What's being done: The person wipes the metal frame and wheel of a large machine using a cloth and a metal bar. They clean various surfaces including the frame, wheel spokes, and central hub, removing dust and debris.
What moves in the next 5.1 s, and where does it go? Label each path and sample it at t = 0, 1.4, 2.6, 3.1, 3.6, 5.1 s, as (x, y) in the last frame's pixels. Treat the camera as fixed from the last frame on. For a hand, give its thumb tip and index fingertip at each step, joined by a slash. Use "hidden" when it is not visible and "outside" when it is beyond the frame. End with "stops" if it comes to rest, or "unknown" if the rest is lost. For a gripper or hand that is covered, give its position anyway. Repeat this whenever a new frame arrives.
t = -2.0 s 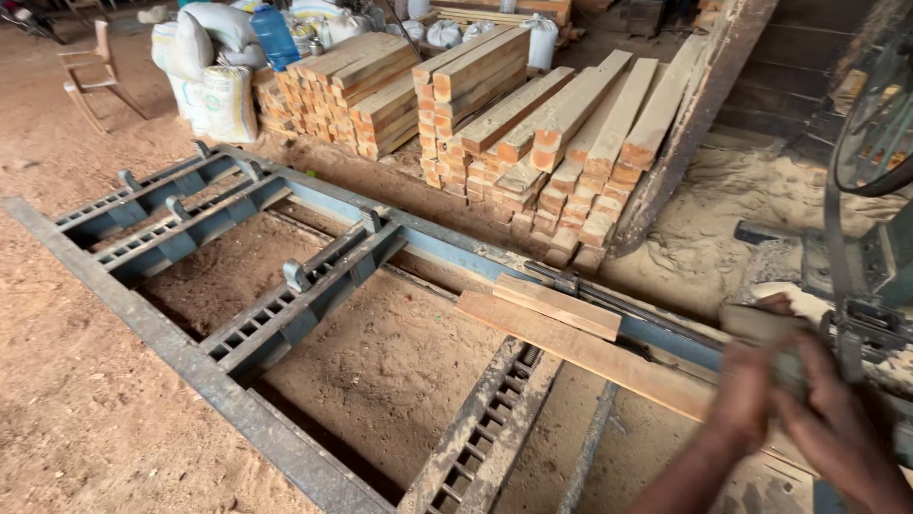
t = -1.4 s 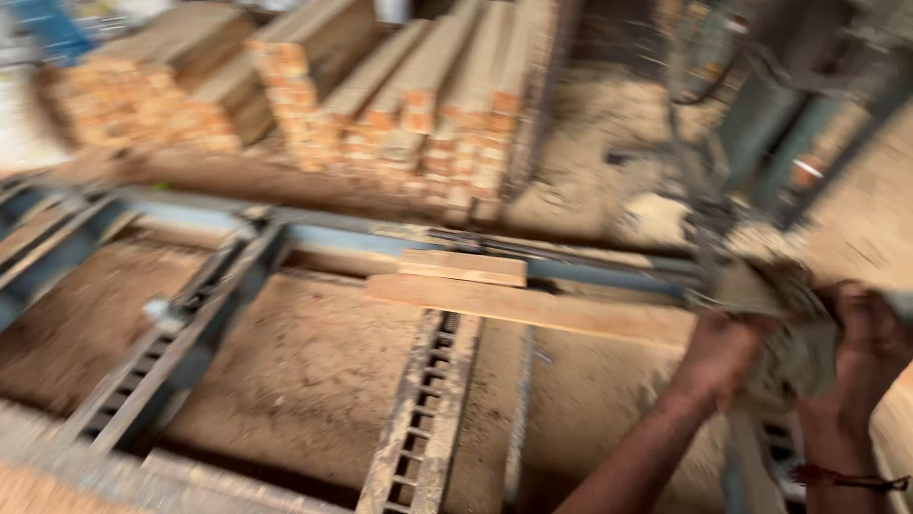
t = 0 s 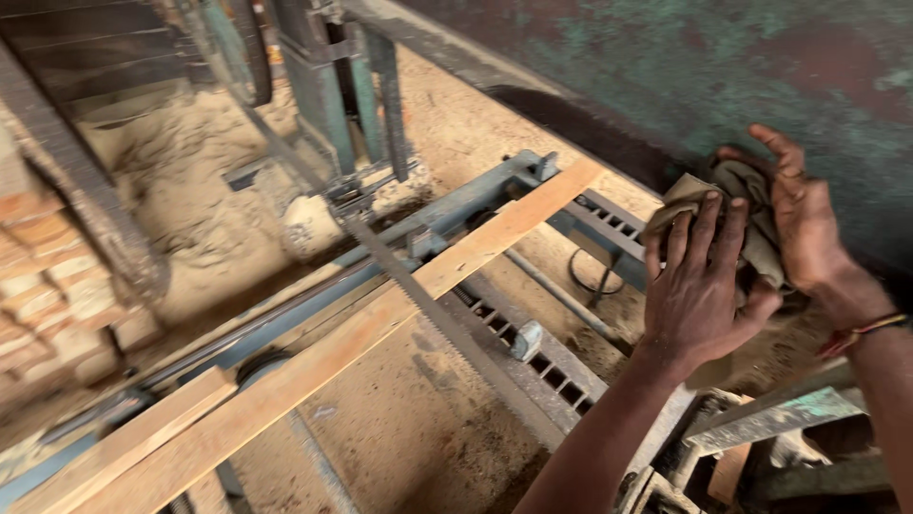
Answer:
olive-green cleaning cloth: (730, 214) (459, 7) (534, 37) outside (551, 75) outside
left hand: (787, 284)/(737, 206) (464, 53)/(450, 50) (551, 65)/(544, 51) (454, 1)/(440, 3) (604, 118)/(596, 88) outside
right hand: (781, 162)/(748, 131) (610, 213)/(623, 148) (560, 146)/(571, 66) (551, 136)/(571, 56) (578, 83)/(593, 28) outside

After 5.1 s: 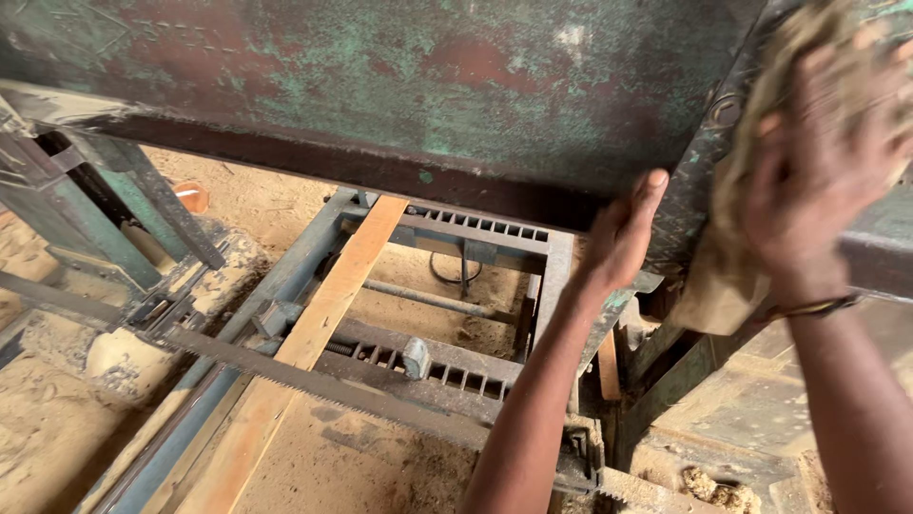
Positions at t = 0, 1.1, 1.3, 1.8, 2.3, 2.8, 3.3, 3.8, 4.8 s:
olive-green cleaning cloth: (749, 178) (723, 294) (747, 312) outside (795, 306) (796, 309) (796, 313) (811, 367) (849, 383)
left hand: (651, 176)/(658, 166) (691, 328)/(702, 313) (733, 348)/(755, 349) (831, 237)/(833, 176) (821, 270)/(811, 192) (815, 276)/(809, 200) (800, 278)/(861, 228) (788, 332)/(831, 307) (767, 312)/(810, 290)
right hand: (804, 133)/(807, 86) (747, 358)/(723, 320) (755, 346)/(746, 322) outside (742, 292)/(749, 283) (761, 271)/(826, 267) (839, 287)/(865, 284) outside (883, 389)/(912, 388)

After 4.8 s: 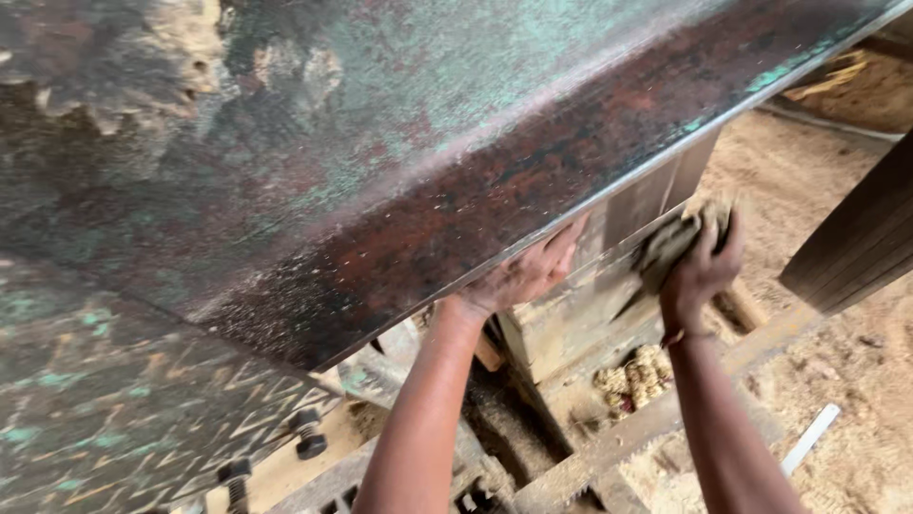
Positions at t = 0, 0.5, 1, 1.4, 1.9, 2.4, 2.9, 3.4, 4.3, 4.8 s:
olive-green cleaning cloth: (676, 243) (580, 310) (584, 228) (557, 305) (637, 239) (644, 332) (520, 410) (560, 341) (484, 356) (439, 369)
left hand: (564, 254)/(580, 201) (570, 267)/(580, 223) (514, 295)/(523, 245) (521, 322)/(497, 255) (519, 309)/(518, 266) (532, 316)/(528, 269) (546, 319)/(536, 261) (524, 330)/(517, 270) (476, 348)/(492, 329) (455, 385)/(454, 363)
right hand: (704, 228)/(721, 207) (562, 304)/(580, 282) (543, 256)/(577, 229) (505, 311)/(547, 290) (642, 265)/(674, 243) (649, 318)/(665, 310) (547, 395)/(556, 386) (555, 323)/(527, 306) (511, 361)/(482, 346) (477, 306)/(455, 300)

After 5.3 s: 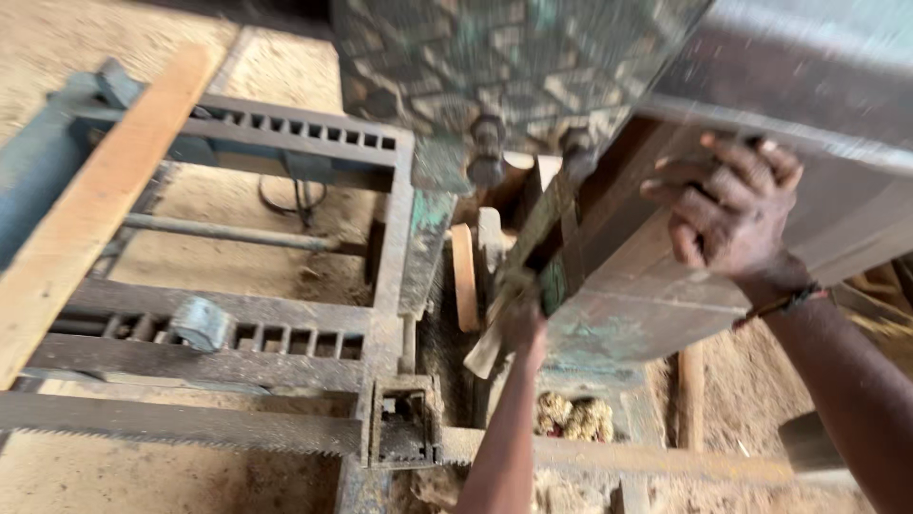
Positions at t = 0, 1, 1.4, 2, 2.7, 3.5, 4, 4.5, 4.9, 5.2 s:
olive-green cleaning cloth: (502, 314) (598, 260) (596, 255) (599, 300) (529, 288) (478, 280) (504, 224) (472, 362) (441, 249) (300, 274)
left hand: (530, 294)/(530, 300) (588, 264)/(588, 282) (520, 245)/(535, 218) (523, 185)/(524, 208) (556, 226)/(530, 196) (430, 303)/(403, 255) (455, 284)/(431, 248) (456, 326)/(444, 315) (182, 325)/(145, 296) (126, 364)/(116, 334)
right hand: (658, 210)/(646, 177) (654, 291)/(658, 235) (669, 201)/(681, 177) (559, 207)/(584, 193) (526, 238)/(530, 233) (473, 287)/(477, 282) (533, 219)/(515, 224) (490, 310)/(478, 315) (444, 263)/(435, 245) (344, 288)/(326, 282)

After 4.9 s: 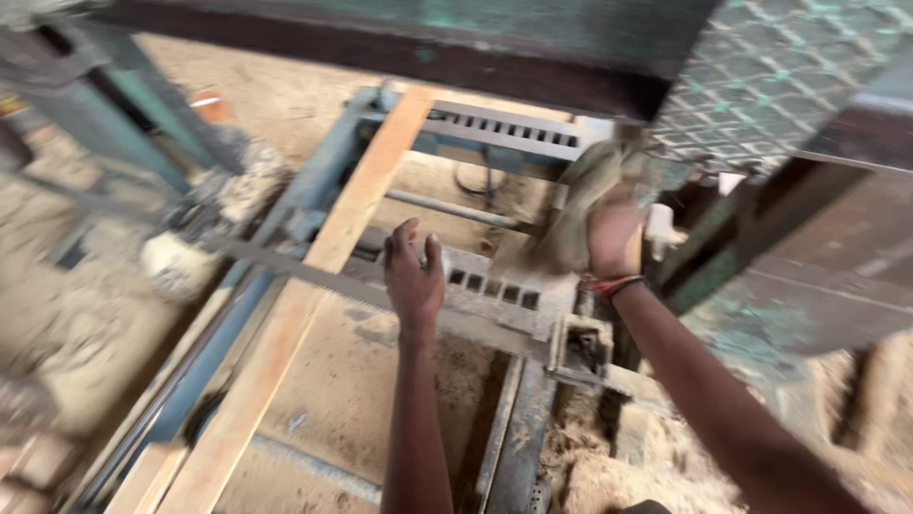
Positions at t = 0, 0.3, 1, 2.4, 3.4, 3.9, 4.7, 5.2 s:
olive-green cleaning cloth: (578, 207) (489, 216) (450, 214) (420, 314) (415, 128) (445, 357) (383, 453) (69, 402)
left hand: (436, 234)/(416, 218) (411, 250)/(395, 239) (424, 260)/(374, 239) (420, 236)/(417, 218) (300, 280)/(244, 256) (361, 350)/(316, 330) (230, 423)/(181, 419) outside
right hand: (579, 216)/(573, 204) (514, 226)/(503, 222) (459, 183)/(453, 190) (432, 282)/(430, 264) (397, 189)/(391, 184) (357, 311)/(355, 318) (289, 425)/(295, 420) (197, 406)/(184, 410)

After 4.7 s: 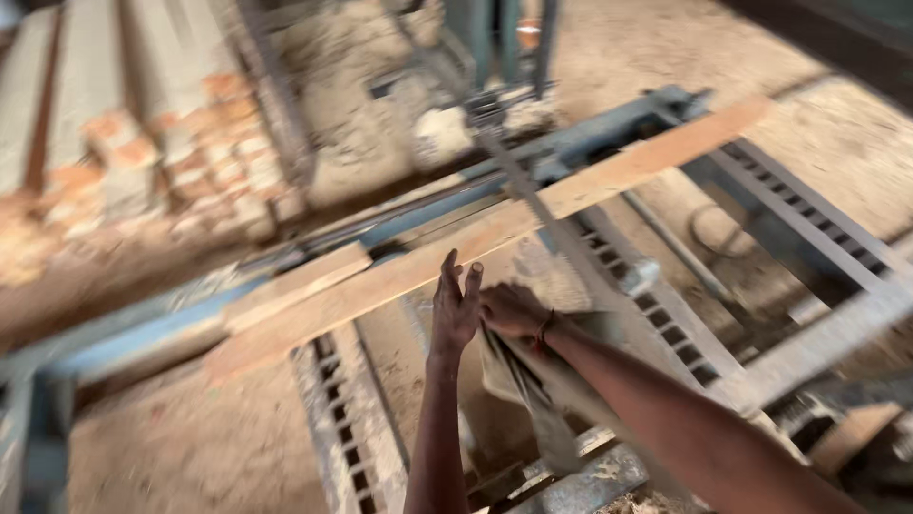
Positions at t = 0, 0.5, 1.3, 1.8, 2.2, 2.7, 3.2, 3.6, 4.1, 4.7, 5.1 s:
olive-green cleaning cloth: (531, 383) (405, 202) (525, 300) (714, 328) outside outside hidden outside hidden outside outside
left hand: (475, 264)/(449, 247) (354, 288)/(332, 288) (423, 289)/(414, 285) (699, 333)/(712, 335) outside outside outside outside outside outside outside
right hand: (488, 308)/(493, 309) (451, 253)/(442, 251) (512, 252)/(503, 252) (758, 301)/(737, 289) outside outside unknown

